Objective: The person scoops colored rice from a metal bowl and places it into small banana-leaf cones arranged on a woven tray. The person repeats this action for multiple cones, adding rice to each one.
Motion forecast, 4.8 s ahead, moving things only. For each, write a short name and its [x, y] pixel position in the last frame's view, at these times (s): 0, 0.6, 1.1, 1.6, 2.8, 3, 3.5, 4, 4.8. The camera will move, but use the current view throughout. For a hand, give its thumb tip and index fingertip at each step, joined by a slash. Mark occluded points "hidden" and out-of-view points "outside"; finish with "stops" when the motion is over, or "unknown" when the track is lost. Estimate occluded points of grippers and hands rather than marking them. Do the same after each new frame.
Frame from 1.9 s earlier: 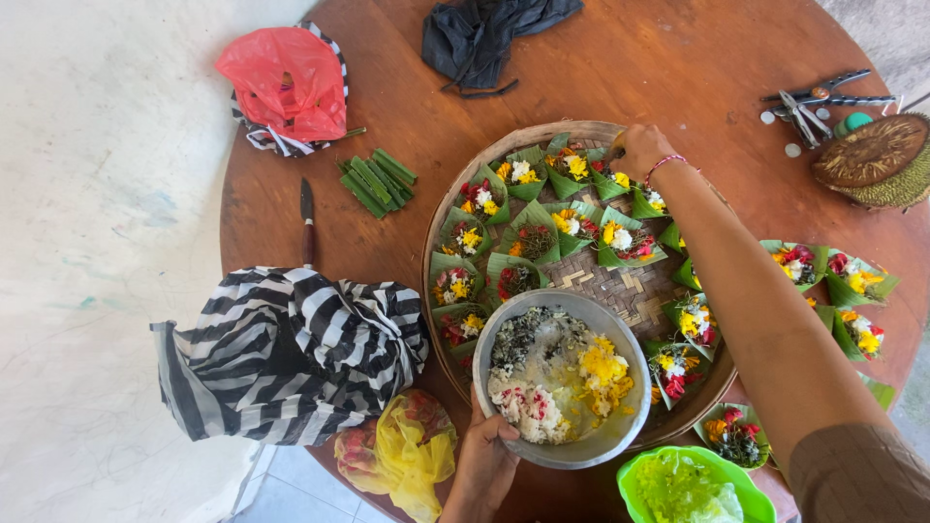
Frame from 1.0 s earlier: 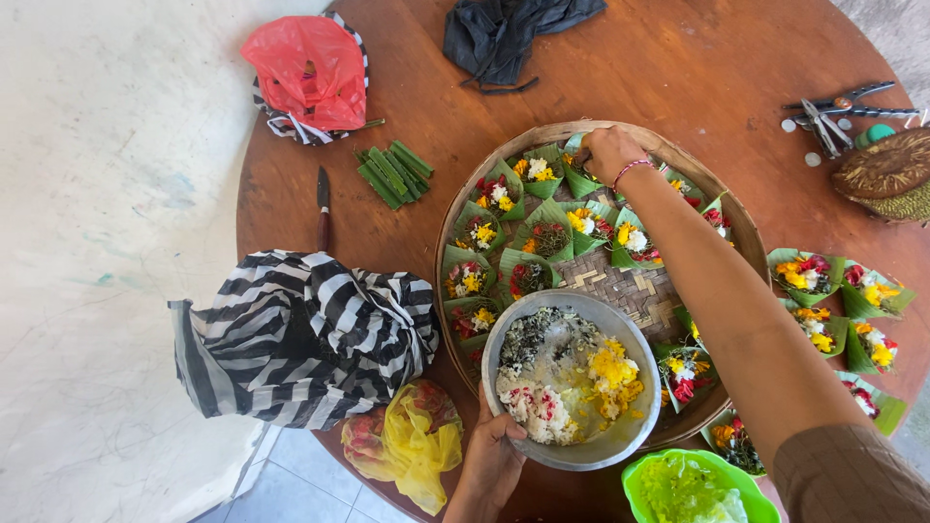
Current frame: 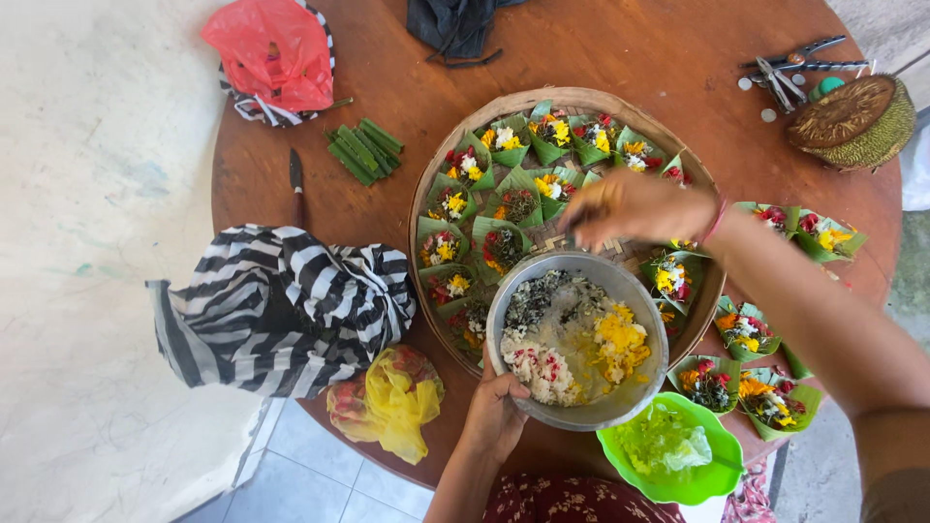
metal bowl of colored rice: [577, 340] [577, 348] [614, 359] [630, 360] [584, 337] [583, 335] [588, 347] [616, 411] [640, 461]
left hand: [521, 392]/[507, 327] [525, 398]/[503, 335] [567, 405]/[542, 335] [580, 409]/[555, 333] [535, 389]/[510, 332] [534, 386]/[510, 331] [539, 401]/[514, 335] [557, 462]/[538, 374] [575, 506]/[559, 412]
right hand: [585, 243]/[568, 232] [563, 321]/[556, 300] [602, 321]/[588, 304] [628, 312]/[628, 316] [527, 137]/[514, 131] [528, 136]/[520, 133] [523, 115]/[526, 120] [499, 161]/[496, 153] [617, 406]/[602, 382]

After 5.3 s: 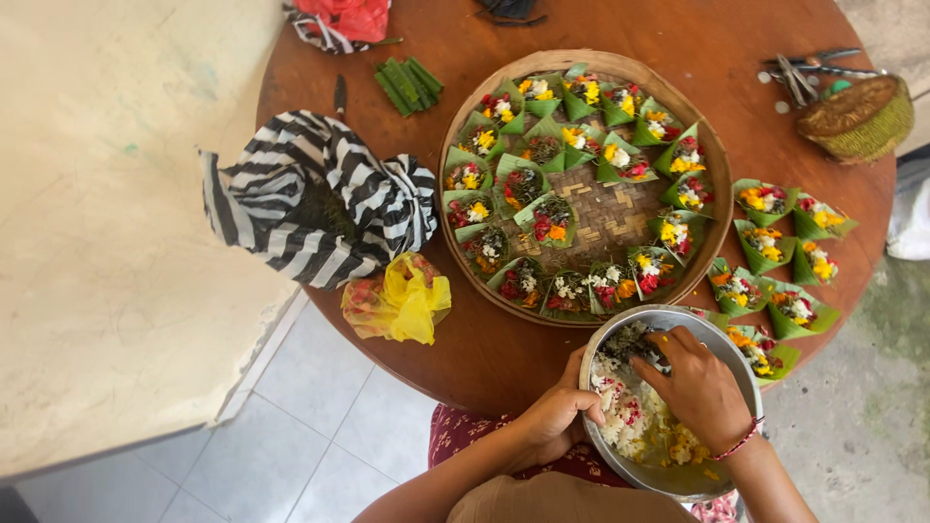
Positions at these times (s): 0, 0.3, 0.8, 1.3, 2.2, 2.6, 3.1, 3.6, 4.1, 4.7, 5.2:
metal bowl of colored rice: [670, 402] [682, 417] [679, 415] [645, 377] [544, 297] [555, 293] [556, 290] [554, 288] [557, 292] [555, 287] [587, 295]
left hand: [597, 415]/[603, 344] [605, 424]/[615, 353] [600, 425]/[610, 349] [576, 403]/[575, 330] [499, 343]/[481, 297] [507, 335]/[491, 293] [508, 333]/[494, 295] [507, 329]/[494, 294] [511, 331]/[504, 300] [507, 326]/[494, 289] [532, 336]/[519, 284]
right hand: [636, 361]/[653, 337] [649, 378]/[663, 360] [670, 377]/[670, 356] [636, 364]/[636, 348] [562, 247]/[556, 235] [548, 104]/[541, 93] [538, 111]/[538, 102] [543, 99]/[539, 93] [545, 112]/[541, 107] [560, 71]/[559, 72] [622, 190]/[602, 181]

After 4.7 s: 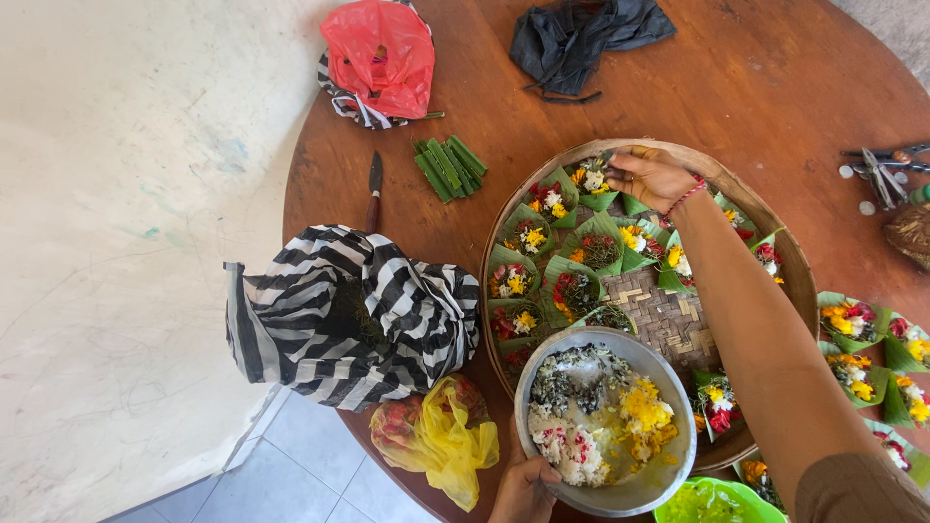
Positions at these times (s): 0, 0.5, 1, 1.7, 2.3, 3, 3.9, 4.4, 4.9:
metal bowl of colored rice: [604, 421] [646, 448] [683, 520] outside outside [538, 466] [619, 496] outside outside
left hand: [550, 472]/[532, 406] [581, 499]/[562, 413] outside/[601, 459] outside/[621, 501] outside/[604, 500] outside/[462, 452] outside/[542, 465] outside/[584, 486] outside/[569, 486]
right hand: [616, 157]/[614, 155] [699, 343]/[673, 323] [708, 482]/[679, 438] outside/[692, 496] outside/[673, 501] [565, 518]/[565, 456] [682, 481]/[669, 455] [651, 522]/[640, 476] [656, 507]/[645, 478]

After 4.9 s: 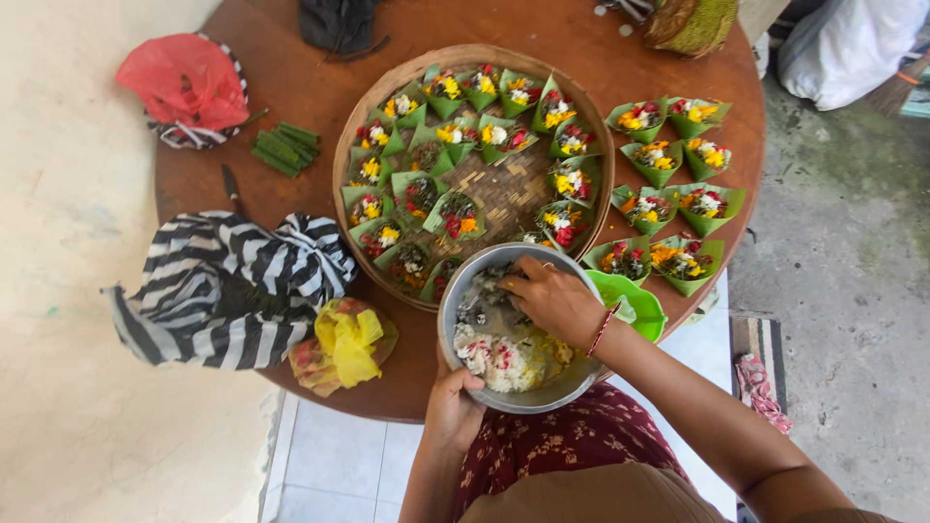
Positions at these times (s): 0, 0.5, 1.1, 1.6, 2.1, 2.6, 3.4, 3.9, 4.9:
metal bowl of colored rice: [522, 328] [544, 331] [555, 330] [546, 327] [543, 329] [523, 329] [486, 350] [414, 341] [306, 331]
left hand: [475, 383]/[460, 325] [491, 381]/[480, 326] [503, 380]/[494, 320] [497, 376]/[485, 318] [495, 378]/[482, 325] [479, 381]/[463, 333] [442, 403]/[439, 358] [382, 414]/[358, 359] [297, 417]/[282, 371]
right hand: [517, 303]/[501, 287] [543, 293]/[534, 277] [569, 267]/[574, 267] [552, 290]/[543, 271] [544, 288]/[544, 270] [532, 290]/[523, 280] [492, 352]/[491, 336] [535, 327]/[520, 319] [563, 226]/[562, 213]

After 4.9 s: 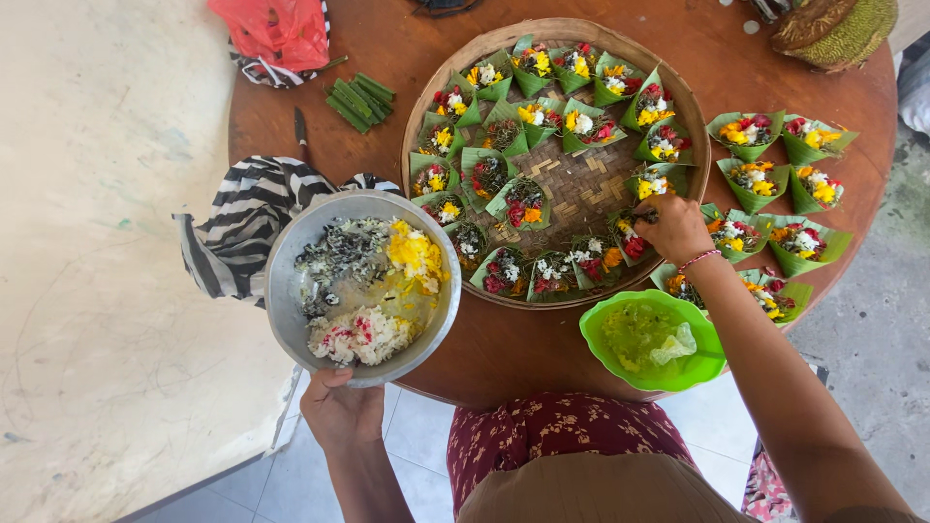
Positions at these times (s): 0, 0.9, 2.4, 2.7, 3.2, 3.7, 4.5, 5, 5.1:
metal bowl of colored rice: [363, 288] [364, 290] [542, 290] [551, 291] [535, 294] [525, 285] [517, 272] stops
left hand: [345, 371]/[334, 321] [347, 372]/[332, 322] [499, 355]/[472, 290] [506, 352]/[482, 291] [496, 354]/[472, 295] [487, 346]/[463, 291] [479, 327]/[457, 279] stops
right hand: [638, 225]/[639, 210] [686, 174]/[677, 160] [554, 258]/[545, 238] [580, 239]/[559, 227] [693, 114]/[687, 116] [663, 139]/[669, 124] [653, 104]/[655, 90] [630, 80]/[615, 72] [624, 81]/[609, 78]

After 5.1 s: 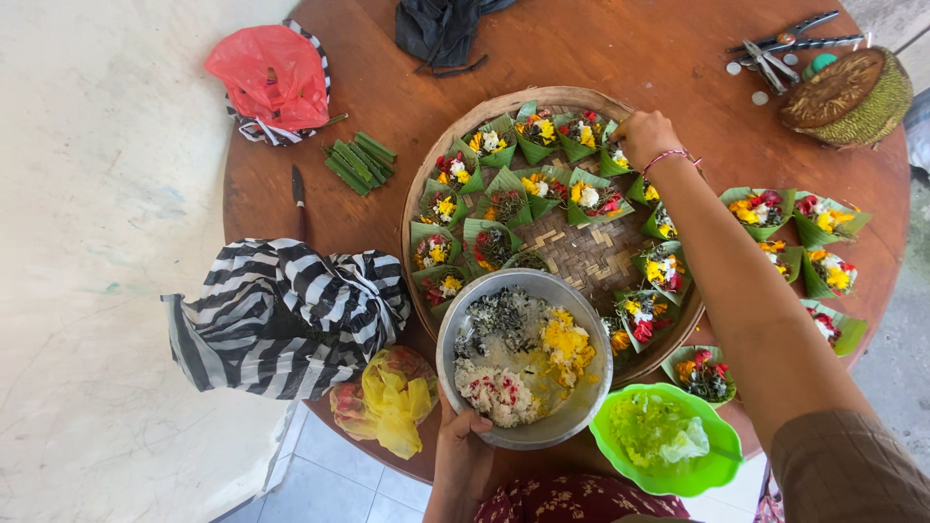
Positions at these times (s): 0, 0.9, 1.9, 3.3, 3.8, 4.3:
metal bowl of colored rice: [525, 357] [553, 355] [555, 341] [547, 336] stops
left hand: [483, 425]/[458, 363] [506, 421]/[486, 354] [506, 401]/[487, 339] [498, 390]/[482, 337] stops
right hand: [627, 143]/[612, 138] [553, 316]/[538, 289] [548, 312]/[537, 298] [591, 126]/[589, 121] [554, 141]/[545, 133] [544, 131]/[547, 127]

